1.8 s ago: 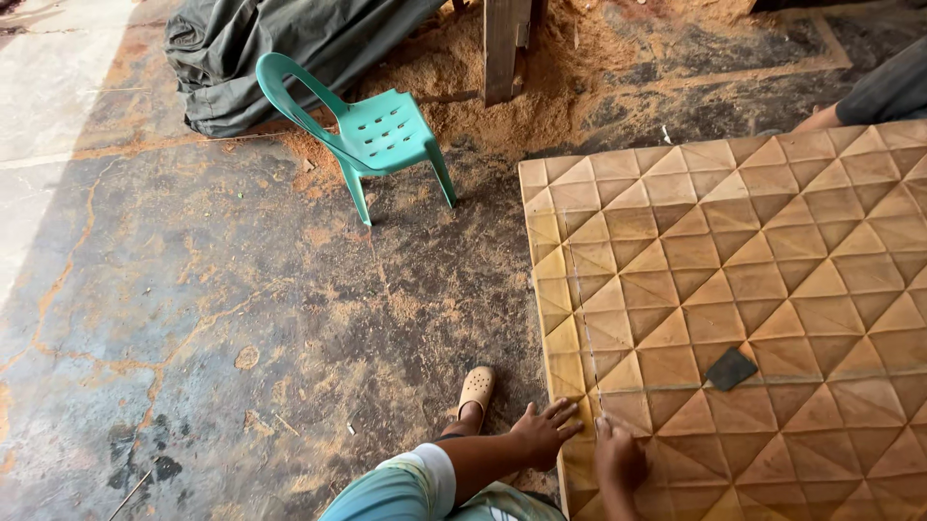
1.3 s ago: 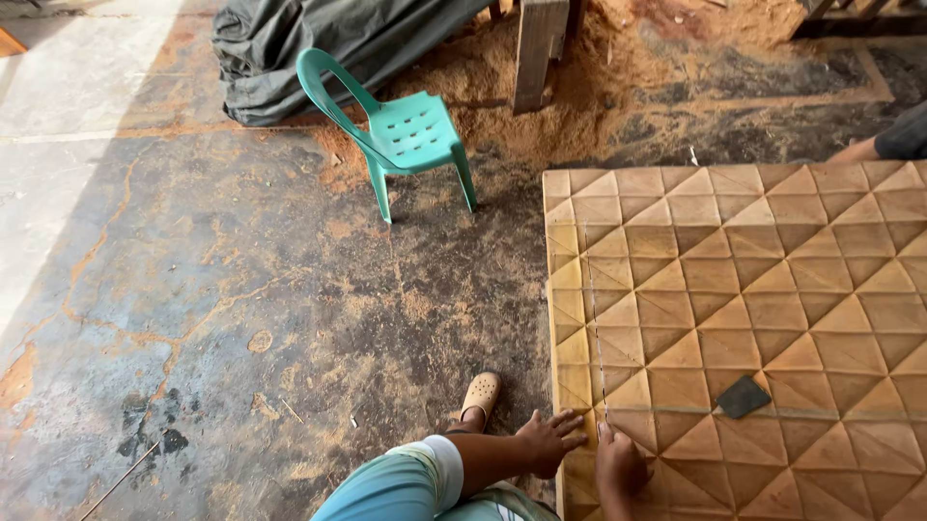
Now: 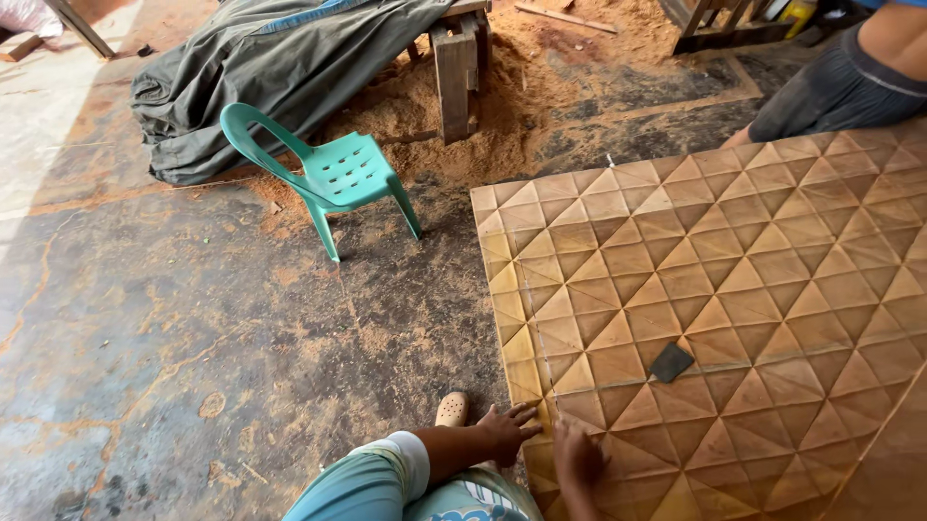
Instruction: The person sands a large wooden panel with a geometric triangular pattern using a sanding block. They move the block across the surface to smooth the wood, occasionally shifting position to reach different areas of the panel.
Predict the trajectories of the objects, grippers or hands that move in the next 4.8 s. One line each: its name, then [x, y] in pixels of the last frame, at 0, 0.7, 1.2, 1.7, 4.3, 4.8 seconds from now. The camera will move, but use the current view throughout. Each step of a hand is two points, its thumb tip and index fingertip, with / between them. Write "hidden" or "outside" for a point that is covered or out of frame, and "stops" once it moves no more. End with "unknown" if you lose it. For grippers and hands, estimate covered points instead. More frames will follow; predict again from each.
left hand: [510, 462]/[542, 426] [508, 449]/[537, 432] [494, 435]/[523, 427] [486, 437]/[518, 432] unknown
right hand: [559, 420]/[568, 434] [563, 415]/[571, 433] [544, 392]/[547, 414] [540, 360]/[540, 385] unknown

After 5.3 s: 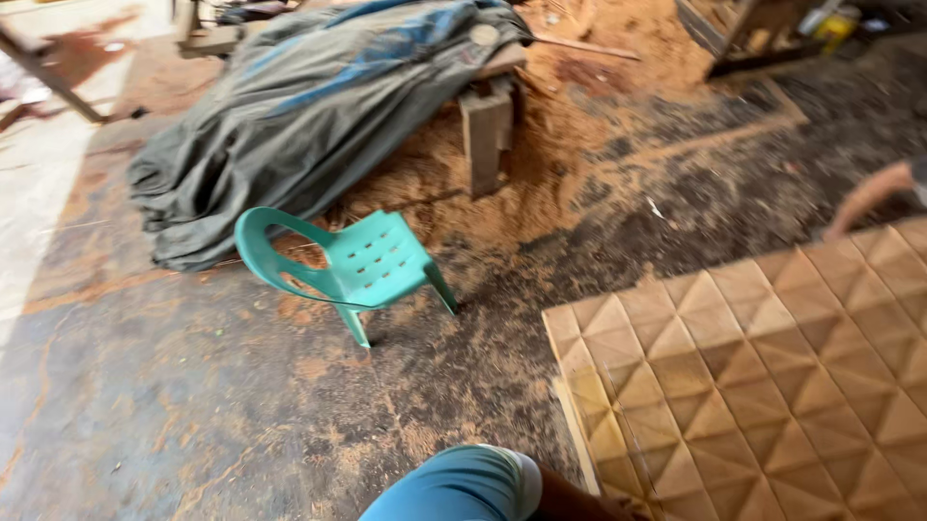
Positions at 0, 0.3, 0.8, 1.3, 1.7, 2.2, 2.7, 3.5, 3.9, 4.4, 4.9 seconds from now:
right hand: [634, 473]/[692, 492] outside outside outside outside outside outside outside outside outside outside

